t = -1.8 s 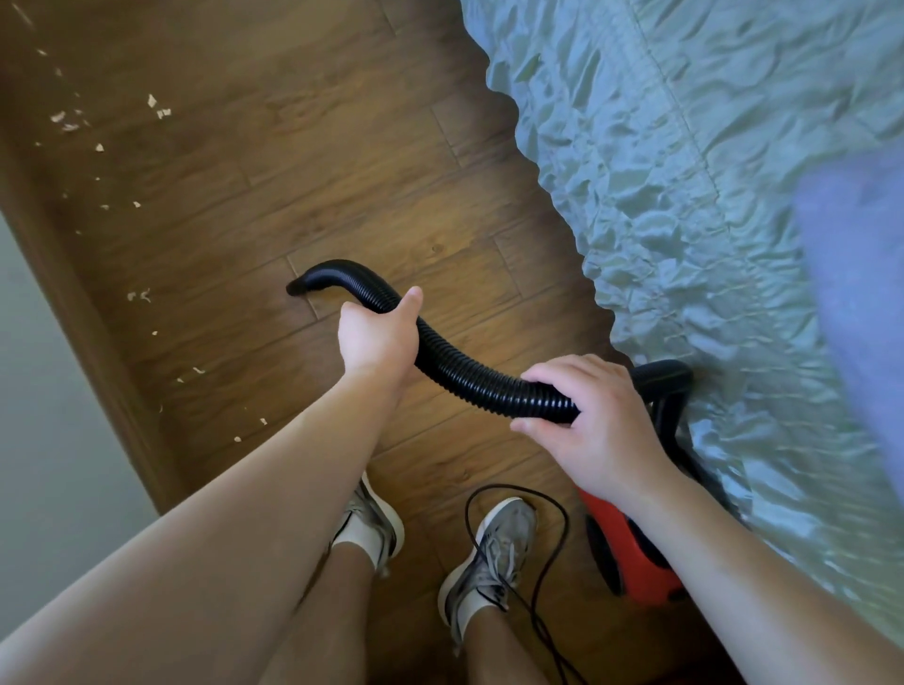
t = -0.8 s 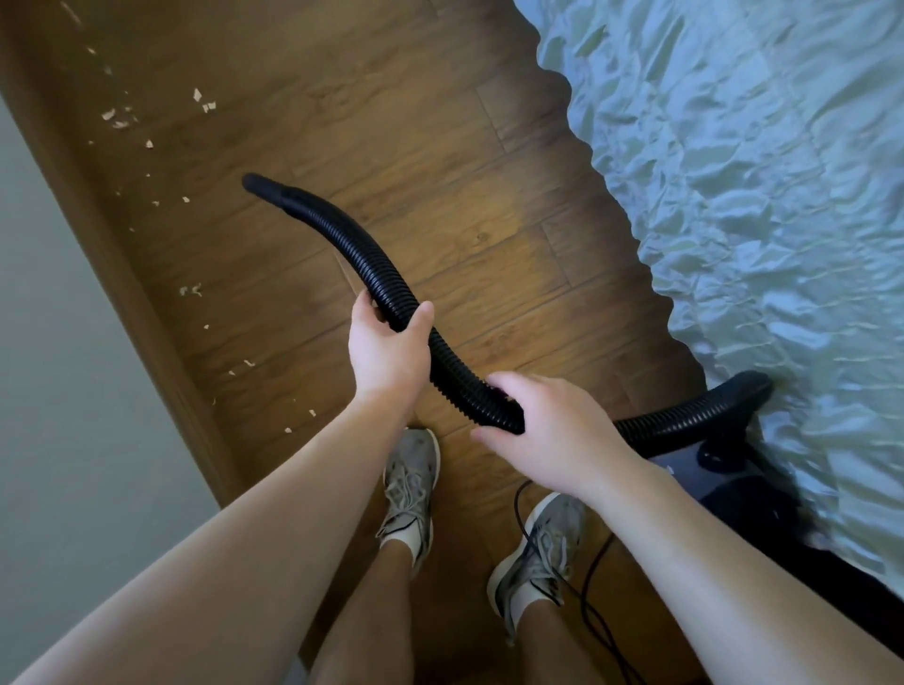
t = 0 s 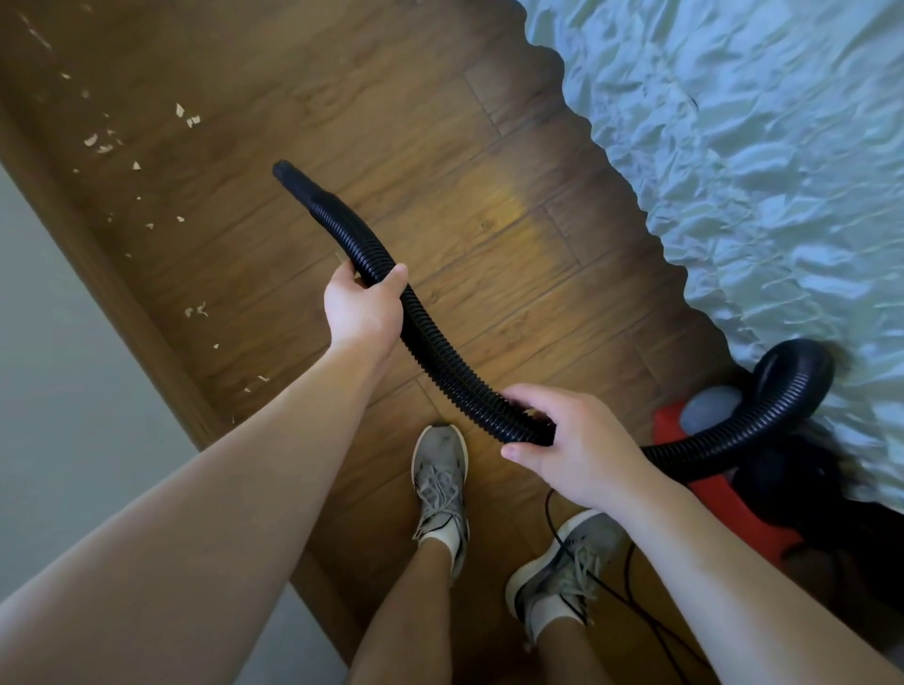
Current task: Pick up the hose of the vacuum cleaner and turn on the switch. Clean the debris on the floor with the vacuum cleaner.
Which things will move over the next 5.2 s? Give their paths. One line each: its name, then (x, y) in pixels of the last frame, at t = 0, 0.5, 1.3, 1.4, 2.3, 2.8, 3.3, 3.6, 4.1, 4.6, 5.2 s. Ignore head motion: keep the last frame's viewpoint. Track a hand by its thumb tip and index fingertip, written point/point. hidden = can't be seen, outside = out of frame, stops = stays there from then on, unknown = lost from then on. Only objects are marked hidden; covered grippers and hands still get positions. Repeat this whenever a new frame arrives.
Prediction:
red and black vacuum cleaner with ribbed hose: (446, 370) (483, 428) (679, 627) (691, 633) (717, 622) (709, 613) (707, 602) (706, 609) (719, 638) (702, 628) (633, 584)
left hand: (397, 265)/(386, 258) (472, 308)/(439, 260) (687, 503)/(684, 436) (696, 518)/(697, 449) (711, 559)/(707, 497) (704, 552)/(700, 495) (702, 541)/(701, 488) (702, 548)/(694, 489) (716, 551)/(714, 488) (706, 524)/(695, 449) (633, 471)/(592, 388)
right hand: (501, 441)/(491, 385) (532, 493)/(531, 424) (805, 558)/(845, 511) (817, 571)/(858, 530) (781, 573)/(800, 554) (776, 562)/(795, 547) (772, 559)/(791, 543) (776, 561)/(792, 544) (831, 578)/(861, 552) (829, 507)/(861, 467) (652, 365)/(662, 316)

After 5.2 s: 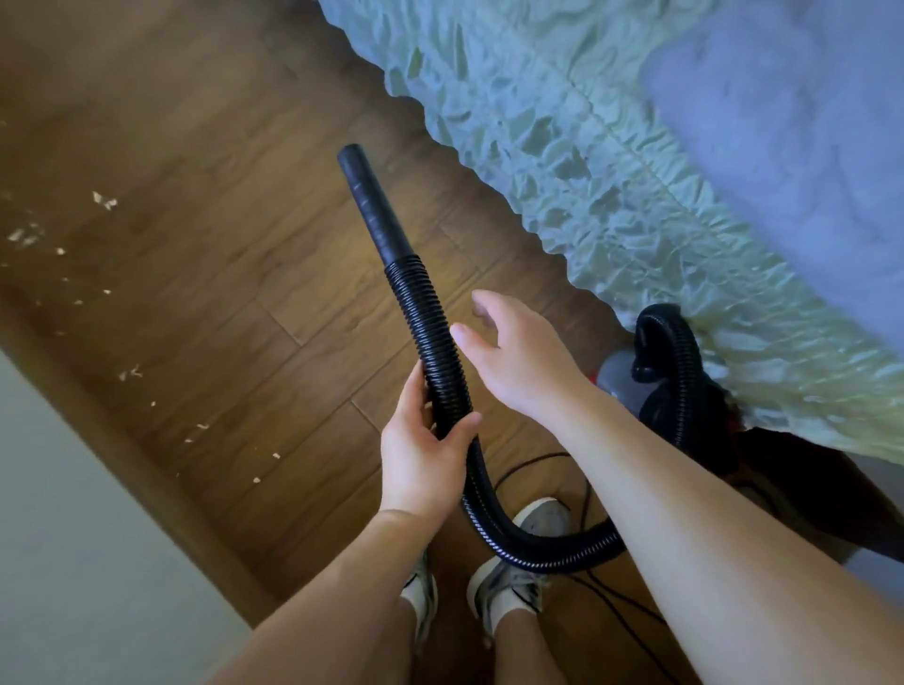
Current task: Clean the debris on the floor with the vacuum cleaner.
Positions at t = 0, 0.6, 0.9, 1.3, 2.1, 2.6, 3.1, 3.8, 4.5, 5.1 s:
red and black vacuum cleaner with ribbed hose: (483, 508) (382, 463) (336, 438) (312, 416) (354, 448) (362, 480) (354, 477) (346, 499) (306, 476) (292, 428)
left hand: (473, 413)/(429, 352) (366, 399)/(323, 350) (315, 387)/(268, 351) (279, 379)/(243, 366) (307, 429)/(294, 426) (309, 469)/(305, 468) (302, 470)/(297, 467) (298, 496)/(289, 492) (262, 464)/(241, 461) (246, 417)/(236, 420)
right hand: (456, 318)/(473, 282) (278, 306)/(293, 277) (212, 313)/(226, 284) (196, 354)/(203, 326) (267, 434)/(270, 420) (282, 472)/(288, 457) (276, 468)/(282, 450) (270, 493)/(270, 476) (240, 466)/(238, 443) (224, 422)/(222, 406)

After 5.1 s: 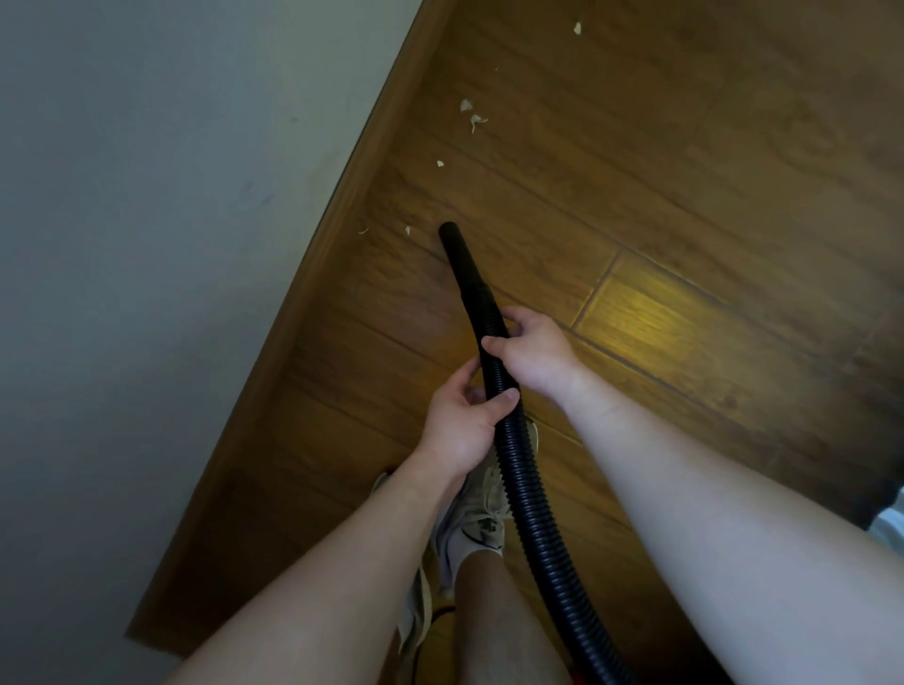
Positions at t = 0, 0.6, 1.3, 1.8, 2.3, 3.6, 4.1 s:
red and black vacuum cleaner with ribbed hose: (517, 455) (477, 445) (489, 403) (517, 351) (557, 299) (596, 203) (583, 158)
left hand: (516, 394)/(493, 354) (468, 383)/(444, 345) (487, 334)/(466, 295) (522, 278)/(501, 238) (568, 228)/(540, 190) (612, 131)/(574, 98) (600, 80)/(563, 52)
right hand: (484, 336)/(494, 307) (431, 331)/(434, 308) (460, 278)/(467, 263) (499, 222)/(504, 213) (537, 173)/(541, 166) (570, 84)/(568, 95) (555, 35)/(554, 55)

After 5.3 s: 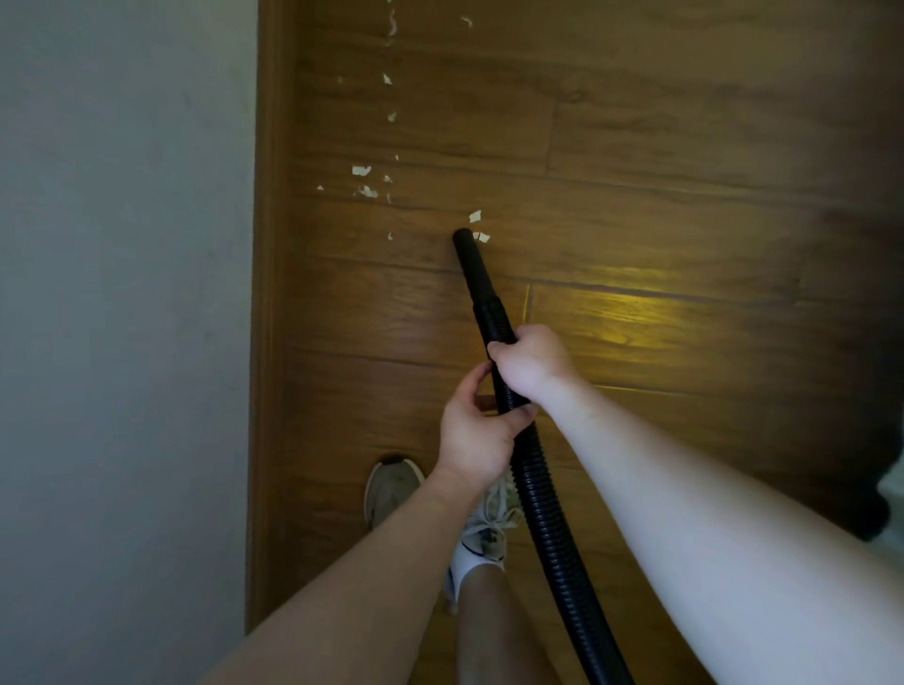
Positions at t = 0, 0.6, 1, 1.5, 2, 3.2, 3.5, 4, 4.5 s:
red and black vacuum cleaner with ribbed hose: (531, 466) (552, 448) (513, 450) (465, 422) (430, 384) (498, 320) (507, 271) (496, 205) (501, 194)
left hand: (534, 409)/(498, 363) (557, 386)/(517, 338) (505, 392)/(467, 350) (455, 369)/(419, 331) (417, 323)/(385, 290) (485, 257)/(446, 223) (497, 206)/(454, 176) (474, 140)/(430, 119) (485, 126)/(445, 100)
right hand: (492, 339)/(496, 347) (507, 319)/(509, 325) (457, 331)/(461, 339) (406, 308)/(414, 317) (374, 271)/(379, 279) (435, 205)/(445, 222) (441, 166)/(449, 182) (410, 109)/(422, 131) (434, 88)/(448, 110)

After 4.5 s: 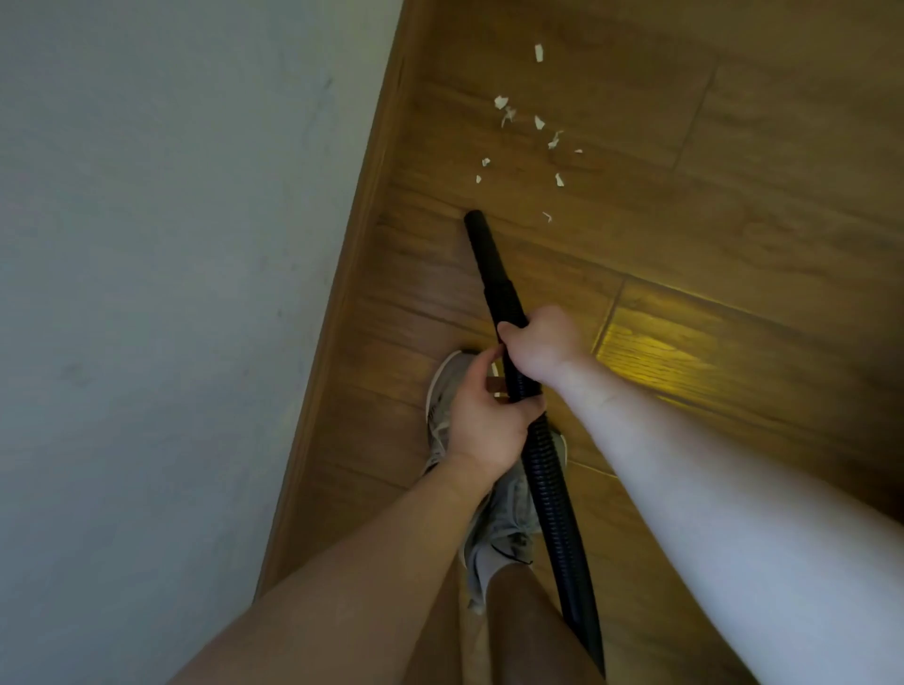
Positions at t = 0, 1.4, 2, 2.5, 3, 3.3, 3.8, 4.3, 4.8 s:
red and black vacuum cleaner with ribbed hose: (541, 455) (577, 328) (607, 359) (591, 422) (593, 476) (594, 447) (629, 390) (668, 332) (651, 266)
left hand: (541, 398)/(510, 347) (584, 259)/(550, 213) (619, 290)/(590, 241) (605, 352)/(575, 305) (612, 413)/(598, 365) (616, 377)/(588, 332) (649, 317)/(618, 269) (681, 260)/(653, 207) (656, 197)/(618, 149)
right hand: (502, 320)/(510, 338) (535, 190)/(546, 209) (566, 221)/(578, 237) (556, 282)/(565, 292) (570, 335)/(579, 344) (578, 305)/(584, 315) (605, 247)/(608, 262) (635, 187)/(635, 206) (617, 124)/(618, 147)

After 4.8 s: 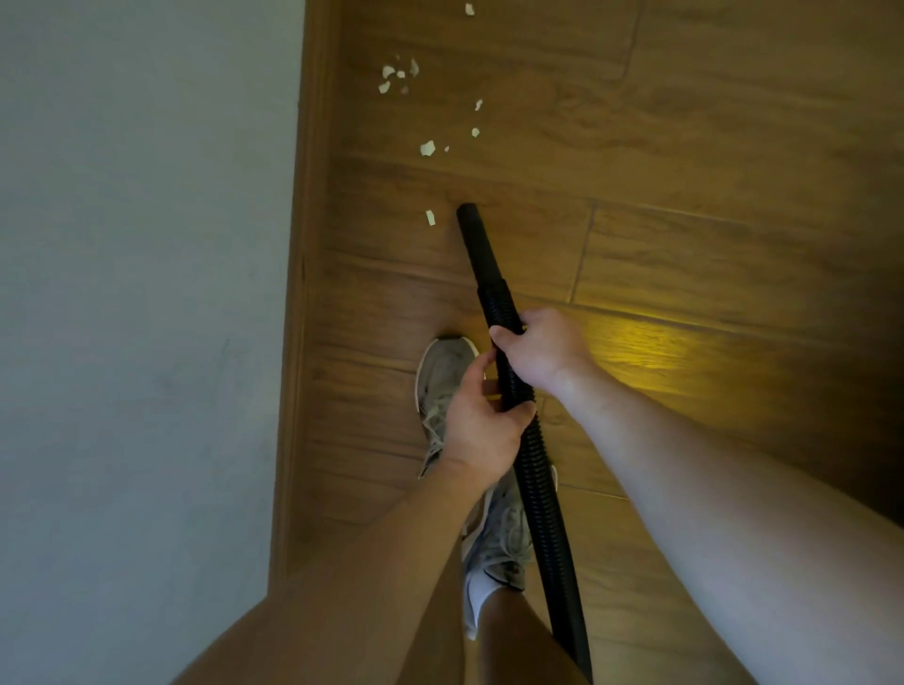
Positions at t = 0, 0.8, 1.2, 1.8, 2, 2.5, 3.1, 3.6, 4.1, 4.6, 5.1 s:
red and black vacuum cleaner with ribbed hose: (533, 459) (568, 417) (587, 421) (588, 409) (587, 393) (556, 363) (575, 332) (564, 241) (571, 179) (593, 203) (559, 236)
left hand: (528, 401)/(496, 346) (550, 360)/(506, 313) (566, 366)/(519, 320) (562, 358)/(519, 310) (559, 340)/(517, 288) (532, 306)/(493, 259) (564, 273)/(520, 226) (556, 173)/(524, 126) (552, 111)/(508, 80) (570, 133)/(525, 104) (527, 172)/(481, 144)
right hand: (493, 321)/(502, 328) (495, 287)/(507, 300) (499, 299)/(515, 313) (498, 290)/(510, 300) (498, 269)/(511, 285) (479, 242)/(490, 261) (522, 194)/(525, 215) (510, 103)/(524, 132) (487, 55)/(504, 86) (497, 100)/(515, 123) (461, 131)/(477, 152)

